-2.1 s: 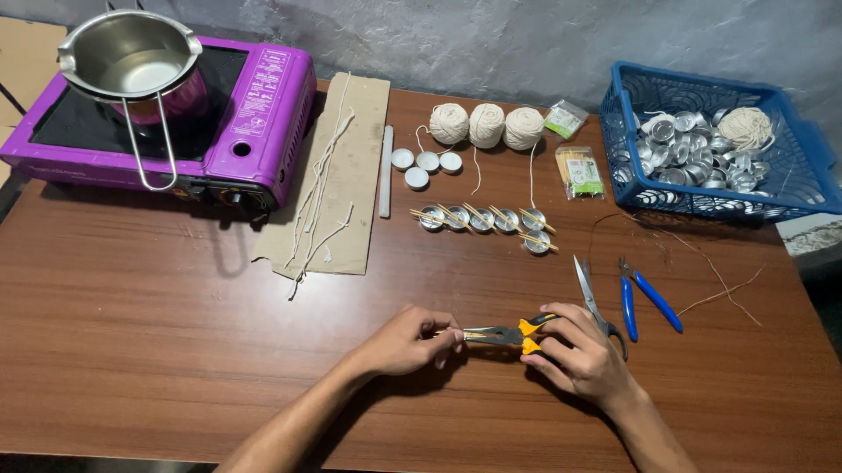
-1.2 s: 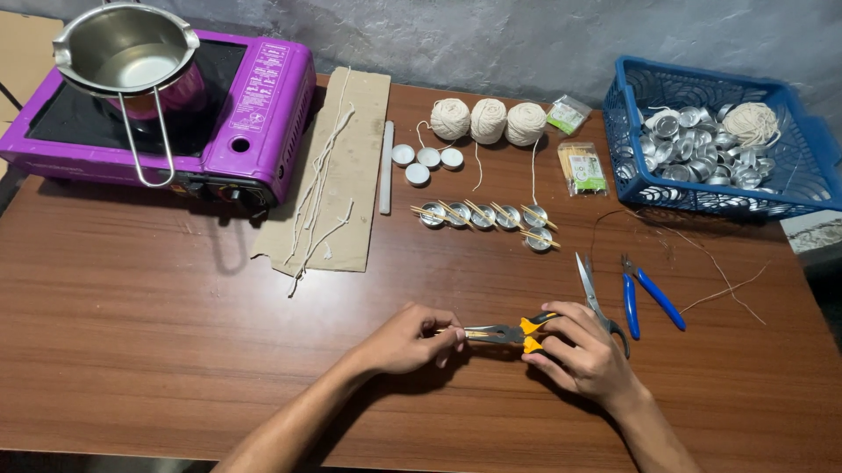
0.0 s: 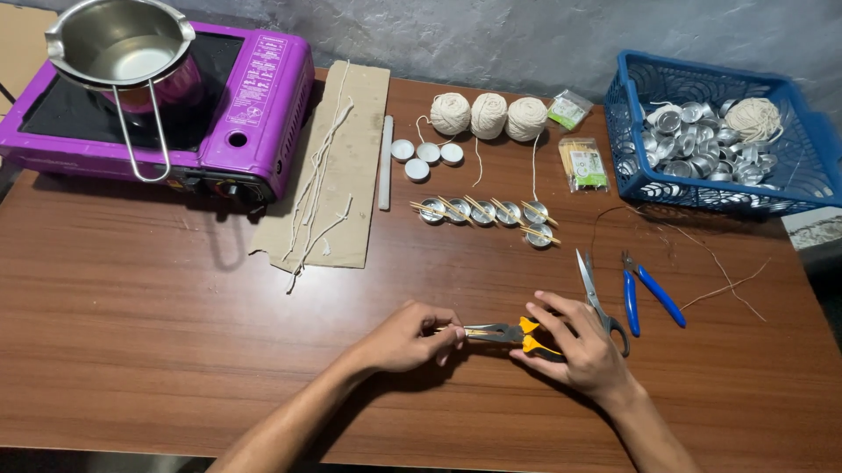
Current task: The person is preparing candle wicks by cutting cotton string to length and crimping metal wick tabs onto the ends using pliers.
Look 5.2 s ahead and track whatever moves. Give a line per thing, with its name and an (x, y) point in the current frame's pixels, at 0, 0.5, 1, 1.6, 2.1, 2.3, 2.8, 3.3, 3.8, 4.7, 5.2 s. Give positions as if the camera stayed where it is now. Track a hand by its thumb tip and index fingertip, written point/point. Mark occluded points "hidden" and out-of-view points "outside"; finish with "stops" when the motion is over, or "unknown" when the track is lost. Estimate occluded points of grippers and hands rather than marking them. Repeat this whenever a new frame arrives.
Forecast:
yellow and black needle-nose pliers: (524, 335) (524, 336) (525, 337) (526, 336) (526, 337) (526, 337) (522, 331) (524, 328) (542, 309) (496, 348) (486, 347)
toothpick pair holding a wick: (462, 331) (463, 332) (464, 334) (464, 333) (465, 333) (464, 333) (460, 328) (462, 327) (456, 307) stops
left hand: (466, 330)/(458, 353) (466, 330)/(458, 354) (465, 332)/(459, 355) (465, 331)/(460, 353) (466, 332)/(461, 354) (467, 331)/(460, 354) (463, 327)/(458, 349) (465, 326)/(461, 349) (457, 307)/(458, 329) (453, 307)/(451, 329) (457, 309)/(460, 331)
right hand: (514, 354)/(530, 305) (523, 342)/(532, 314) (523, 341)/(534, 316) (523, 343)/(536, 316) (522, 349)/(537, 316) (525, 348)/(536, 316) (523, 346)/(546, 328) (521, 337)/(547, 337) (533, 335)/(546, 328) (488, 387)/(478, 389) (479, 377)/(480, 387)

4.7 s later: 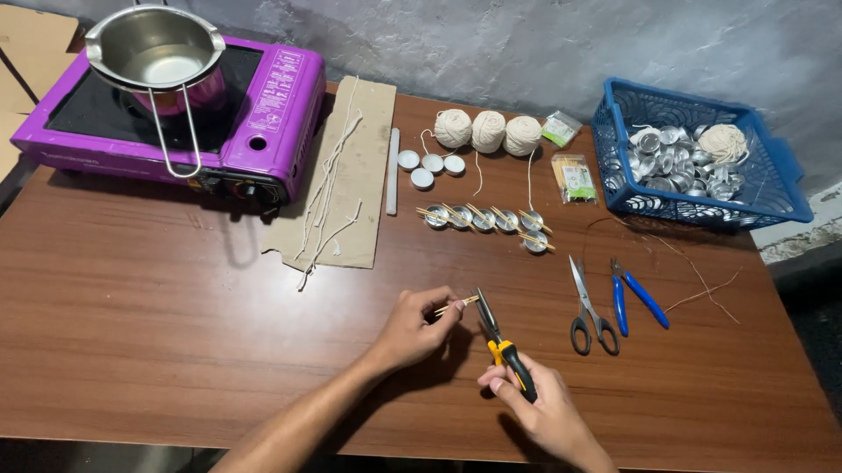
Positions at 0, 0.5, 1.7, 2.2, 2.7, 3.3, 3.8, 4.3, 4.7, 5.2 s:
yellow and black needle-nose pliers: (500, 344) (490, 343) (486, 348) (483, 350) (481, 346) (482, 345) (482, 343) (528, 331) (564, 301) (530, 315)
left hand: (462, 303)/(459, 324) (467, 304)/(469, 326) (463, 307)/(464, 326) (461, 308)/(462, 328) (463, 312)/(459, 334) (464, 313)/(465, 333) (463, 311)/(462, 331) (455, 306)/(448, 325) (455, 311)/(446, 328) (454, 325)/(453, 336)
right hand: (493, 380)/(483, 383) (484, 371)/(484, 382) (487, 393)/(482, 376) (483, 384)/(464, 363) (488, 390)/(463, 368) (488, 388)/(467, 367) (482, 381)/(470, 369) (529, 354)/(501, 331) (556, 344)/(523, 314) (540, 326)/(530, 292)

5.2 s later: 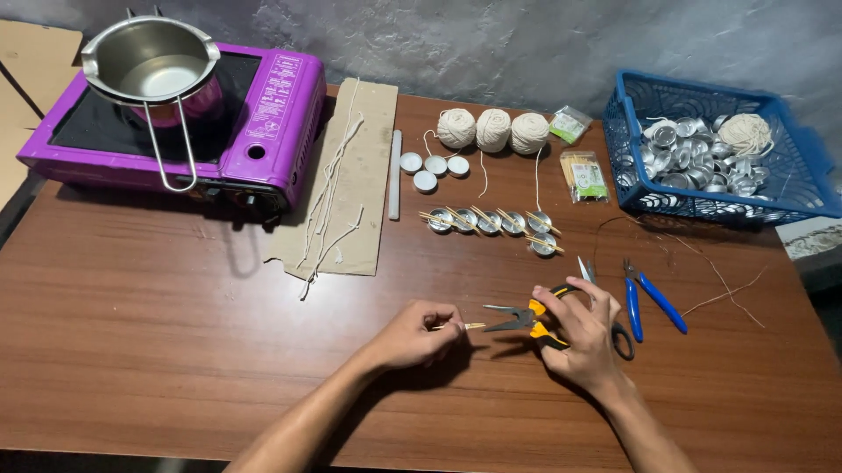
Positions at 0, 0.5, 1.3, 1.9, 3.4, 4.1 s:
right hand: (548, 330)/(536, 295) (546, 327)/(534, 309) (544, 327)/(533, 310) (547, 320)/(532, 306) (550, 330)/(551, 325) (540, 336)/(544, 336)

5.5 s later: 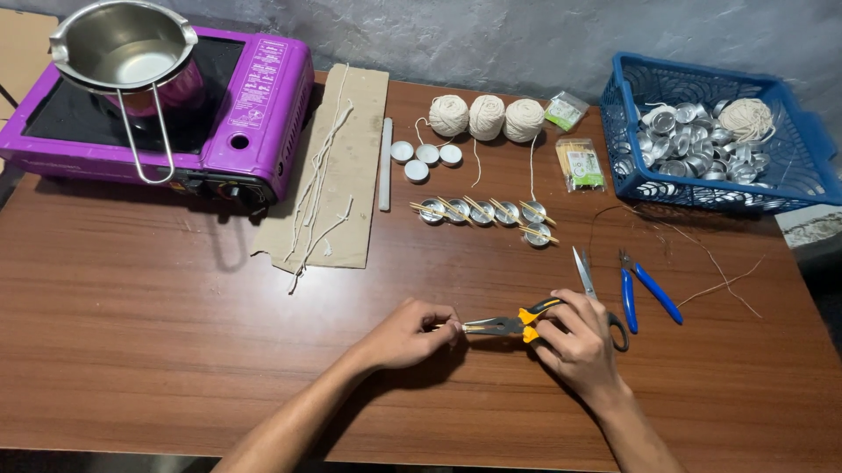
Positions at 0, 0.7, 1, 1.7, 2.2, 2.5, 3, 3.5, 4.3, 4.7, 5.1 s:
yellow and black needle-nose pliers: (524, 326) (524, 326) (524, 327) (526, 333) (525, 330) (525, 330) (526, 331) (524, 325) (517, 335) (492, 346) (491, 344)
toothpick pair holding a wick: (457, 327) (456, 327) (457, 328) (461, 332) (460, 330) (460, 329) (461, 330) (459, 325) (449, 301) stops
left hand: (456, 326)/(451, 346) (457, 326)/(454, 347) (455, 327)/(451, 346) (461, 331)/(454, 349) (461, 327)/(451, 347) (460, 328)/(452, 347) (461, 328)/(453, 347) (458, 326)/(453, 343) (448, 302)/(442, 323) (447, 300)/(445, 319) (450, 301)/(449, 320)
right hand: (536, 328)/(538, 329) (536, 328)/(538, 331) (539, 329)/(542, 330) (529, 327)/(533, 310) (534, 323)/(533, 310) (535, 323)/(533, 315) (535, 323)/(531, 313) (534, 322)/(540, 330) (529, 348)/(512, 372) (501, 358)/(488, 384) (499, 358)/(491, 379)

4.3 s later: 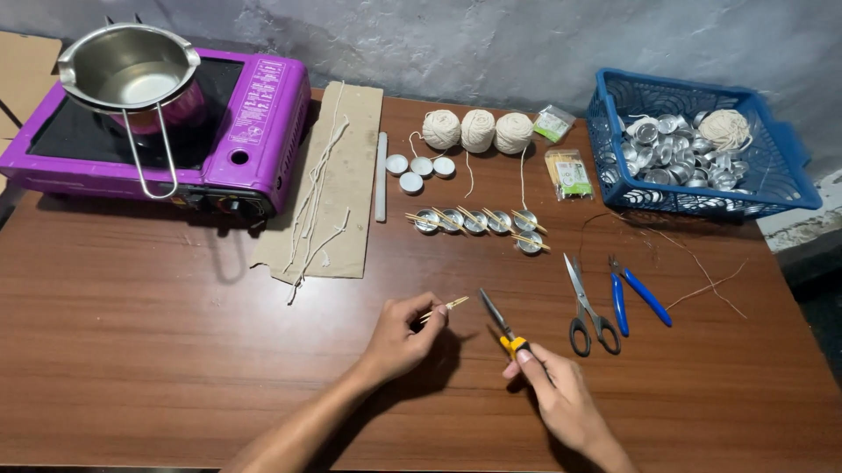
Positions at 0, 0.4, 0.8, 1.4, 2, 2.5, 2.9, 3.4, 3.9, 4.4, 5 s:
yellow and black needle-nose pliers: (512, 340) (486, 351) (486, 349) (484, 352) (484, 357) (485, 361) (483, 362) (552, 334) (656, 311) (640, 306) (645, 300)
left hand: (444, 309)/(438, 329) (443, 306)/(441, 325) (445, 307)/(446, 326) (444, 308)/(445, 327) (448, 310)/(455, 331) (450, 312)/(454, 333) (450, 311)/(453, 331) (443, 310)/(434, 330) stops
right hand: (524, 352)/(508, 376) (497, 362)/(485, 388) (495, 362)/(488, 383) (493, 362)/(482, 383) (488, 369)/(479, 364) (488, 404)/(475, 390) (490, 407)/(480, 392) (557, 360)/(547, 330) (649, 330)/(661, 305) (632, 323)/(642, 300) (638, 318)/(654, 293)

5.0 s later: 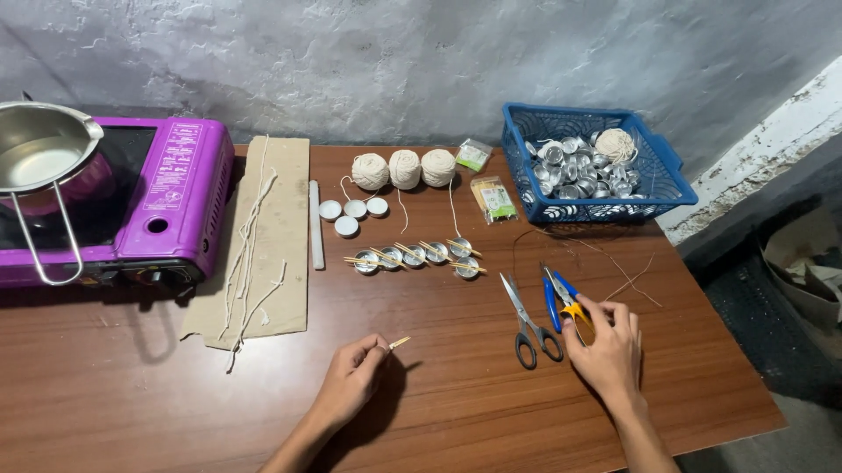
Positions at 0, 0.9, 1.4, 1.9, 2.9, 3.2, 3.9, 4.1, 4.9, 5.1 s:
toothpick pair holding a wick: (389, 347) (392, 345) (391, 347) (388, 346) (388, 345) (391, 348) (433, 299) (443, 274) stops
aluminum tealight cup: hidden hidden hidden (502, 229) (440, 275) stops
left hand: (384, 347)/(379, 371) (385, 347)/(381, 367) (385, 346)/(382, 366) (384, 346)/(382, 366) (384, 345)/(381, 365) (390, 345)/(384, 368) (381, 333)/(381, 351) (384, 337)/(387, 352) (391, 341)/(393, 358) (390, 340)/(392, 359)
right hand: (570, 324)/(579, 299) (545, 176)/(575, 192) (549, 181)/(575, 205) (503, 267)/(502, 242) (447, 316)/(443, 287) (435, 329)/(428, 318) (451, 308)/(447, 300) (463, 288)/(461, 283) (460, 283)/(460, 277) (459, 282)/(460, 272)

